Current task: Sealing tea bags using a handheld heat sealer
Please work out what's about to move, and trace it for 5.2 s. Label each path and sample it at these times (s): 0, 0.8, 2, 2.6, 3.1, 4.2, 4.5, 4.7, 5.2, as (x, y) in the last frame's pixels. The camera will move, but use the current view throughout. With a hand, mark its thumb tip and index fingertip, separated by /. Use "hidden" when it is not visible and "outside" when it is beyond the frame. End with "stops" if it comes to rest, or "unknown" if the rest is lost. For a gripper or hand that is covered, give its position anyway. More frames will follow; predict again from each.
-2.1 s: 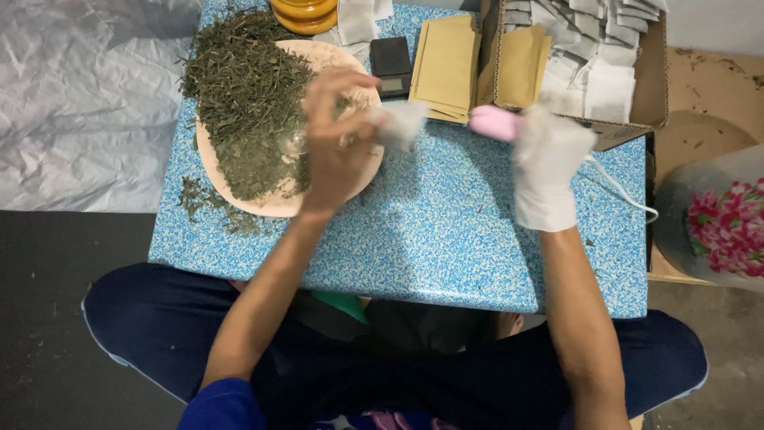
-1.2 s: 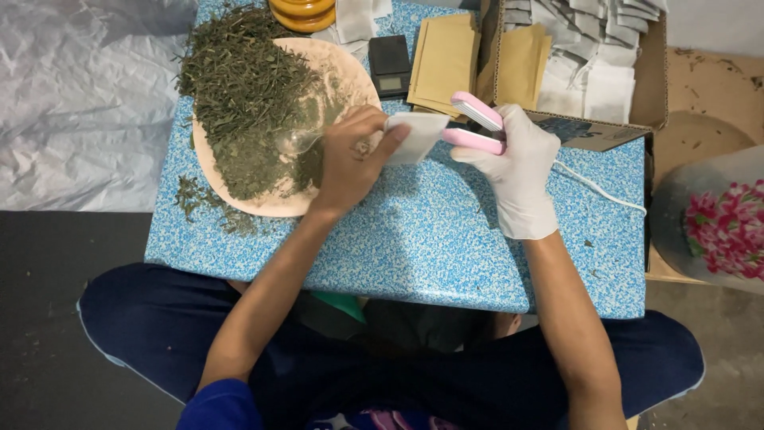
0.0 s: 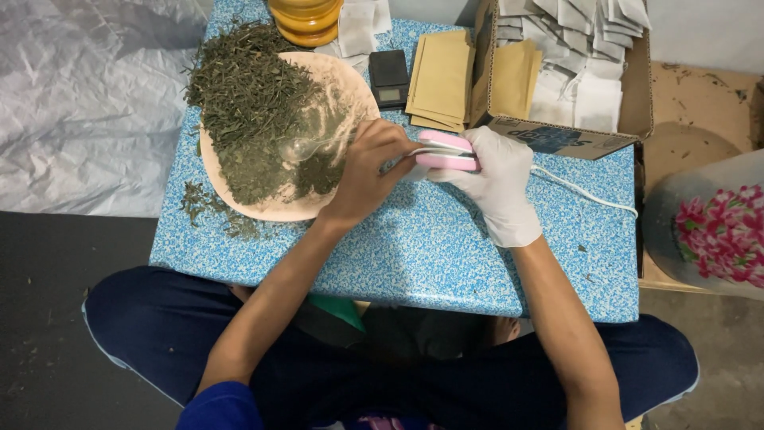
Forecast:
pink handheld heat sealer: (450, 150) (448, 156) (442, 162) (451, 157) (455, 153) (462, 149) (488, 138) (491, 137) (466, 140)
white tea bag: (423, 160) (421, 164) (417, 170) (429, 170) (431, 167) (427, 161) (396, 127) (382, 103) (410, 139)
left hand: (421, 156)/(423, 149) (421, 154)/(422, 152) (437, 174)/(438, 148) (435, 170)/(432, 146) (429, 159)/(417, 165) (419, 150)/(410, 158) (372, 120)/(368, 130) (364, 112)/(361, 121) (403, 135)/(402, 136)
right hand: (425, 178)/(462, 146) (424, 179)/(461, 153) (424, 176)/(457, 158) (448, 166)/(474, 159) (457, 155)/(482, 158) (468, 150)/(486, 156) (482, 123)/(498, 165) (500, 152)/(509, 146) (431, 167)/(468, 125)

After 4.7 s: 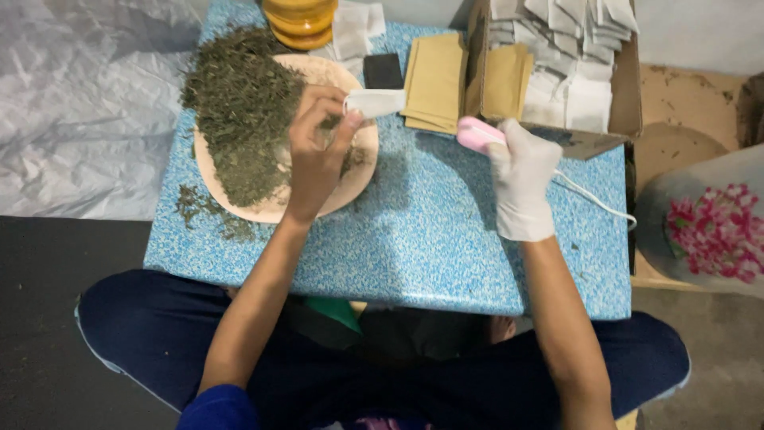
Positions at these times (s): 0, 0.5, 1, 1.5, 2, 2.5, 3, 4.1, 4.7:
pink handheld heat sealer: (485, 137) (459, 140) (456, 141) (457, 139) (451, 142) (452, 142) (448, 146) (442, 155) (446, 155)
white tea bag: (376, 104) (405, 140) (413, 145) (435, 137) (428, 146) (427, 156) (423, 149) (424, 161) (420, 160)
left hand: (359, 113)/(356, 122) (398, 136)/(397, 136) (404, 133)/(404, 130) (423, 132)/(421, 127) (425, 135)/(424, 130) (426, 139)/(427, 134) (430, 150)/(421, 108) (439, 165)/(437, 140) (443, 171)/(442, 138)
right hand: (493, 152)/(502, 146) (425, 168)/(461, 125) (429, 169)/(463, 118) (429, 166)/(463, 116) (427, 164)/(454, 133) (428, 161)/(457, 136) (429, 164)/(453, 140) (459, 149)/(473, 159) (465, 151)/(478, 159)

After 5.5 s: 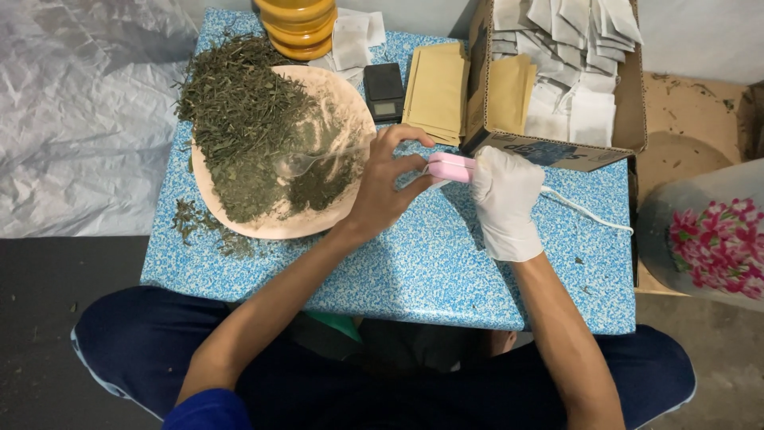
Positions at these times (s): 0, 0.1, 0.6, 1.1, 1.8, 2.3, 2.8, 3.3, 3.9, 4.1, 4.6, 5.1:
pink handheld heat sealer: (455, 168) (456, 168) (458, 167) (459, 167) (462, 165) (465, 164) (469, 163) (473, 162) (490, 149) (484, 154) (462, 157) (463, 155)
white tea bag: (437, 179) (437, 180) (436, 177) (434, 176) (433, 171) (431, 170) (427, 170) (421, 168) (402, 135) (407, 143) (417, 146) (421, 152)
left hand: (442, 174)/(429, 176) (442, 173)/(430, 175) (443, 172)/(427, 174) (448, 170)/(434, 173) (446, 171)/(431, 173) (443, 169)/(430, 171) (433, 162)/(424, 165) (427, 157)/(418, 160) (400, 138)/(395, 146) (410, 142)/(403, 150) (400, 140)/(409, 150) (416, 151)/(414, 147)
right hand: (474, 165)/(485, 170) (477, 167)/(487, 170) (480, 166)/(489, 169) (481, 164)/(488, 165) (485, 158)/(489, 163) (491, 158)/(492, 163) (495, 157)/(494, 164) (499, 152)/(498, 160) (508, 147)/(502, 158) (457, 193)/(490, 142) (437, 180)/(466, 136) (436, 183)/(466, 127)

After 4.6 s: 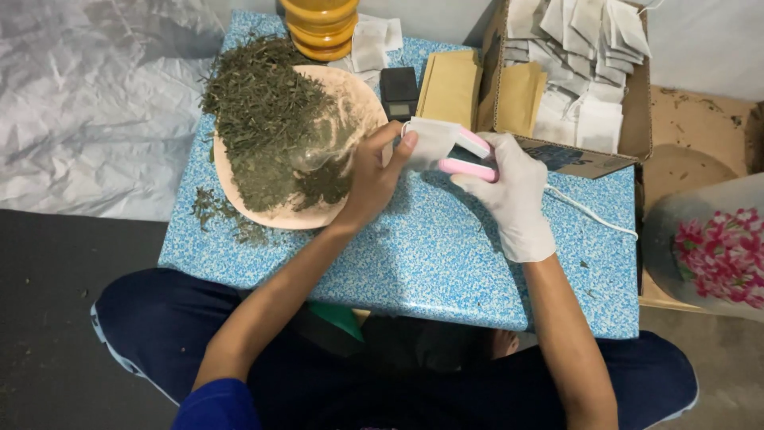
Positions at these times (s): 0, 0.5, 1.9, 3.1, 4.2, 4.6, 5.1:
pink handheld heat sealer: (472, 156) (474, 155) (469, 158) (454, 168) (456, 162) stops
white tea bag: (430, 143) (434, 149) (446, 160) (429, 171) (435, 173) (434, 171) (431, 167)
left hand: (414, 137)/(422, 147) (429, 148)/(426, 145) (437, 154)/(436, 149) (444, 176)/(446, 151) (437, 168)/(436, 160) (438, 162)/(429, 163) (439, 164)/(426, 161)
right hand: (447, 178)/(477, 136) (446, 181)/(477, 128) (440, 175)/(472, 149) (439, 181)/(465, 163) (443, 178)/(469, 158) stops

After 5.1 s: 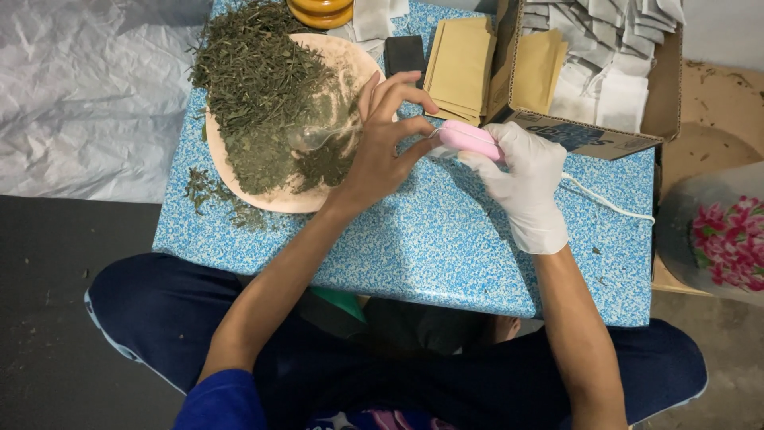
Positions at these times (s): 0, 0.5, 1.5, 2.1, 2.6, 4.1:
pink handheld heat sealer: (472, 140) (475, 138) (484, 135) (491, 134) (517, 124) (474, 142)
white tea bag: (441, 147) (439, 144) (433, 135) (429, 131) (402, 91) (438, 140)
left hand: (450, 144)/(436, 140) (448, 140)/(435, 136) (438, 131)/(427, 127) (429, 122)/(417, 120) (384, 92)/(385, 95) (426, 132)/(417, 138)
right hand: (461, 153)/(484, 138) (465, 149)/(484, 133) (472, 145)/(496, 134) (477, 143)/(498, 130) (506, 127)/(514, 123) (455, 164)/(481, 132)

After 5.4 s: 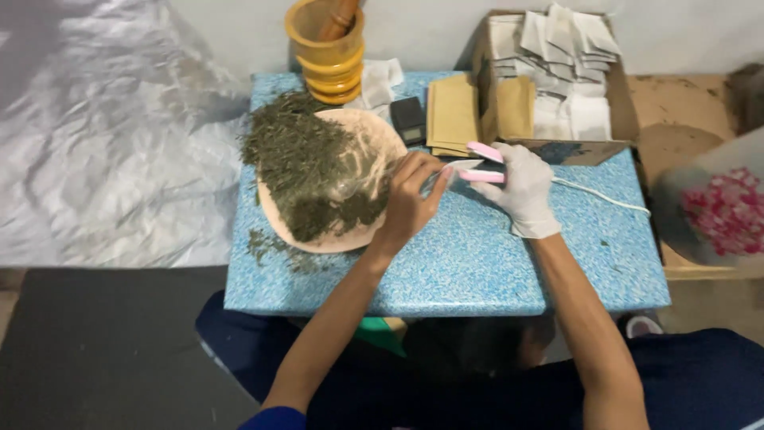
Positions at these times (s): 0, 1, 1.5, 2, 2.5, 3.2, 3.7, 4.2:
white tea bag: (461, 171) (465, 168) (475, 176) stops
left hand: (452, 169)/(448, 169) (456, 167)/(451, 169) (458, 176)/(461, 174) (463, 180)/(469, 175) (461, 174)/(468, 169) (462, 175)/(464, 173) stops

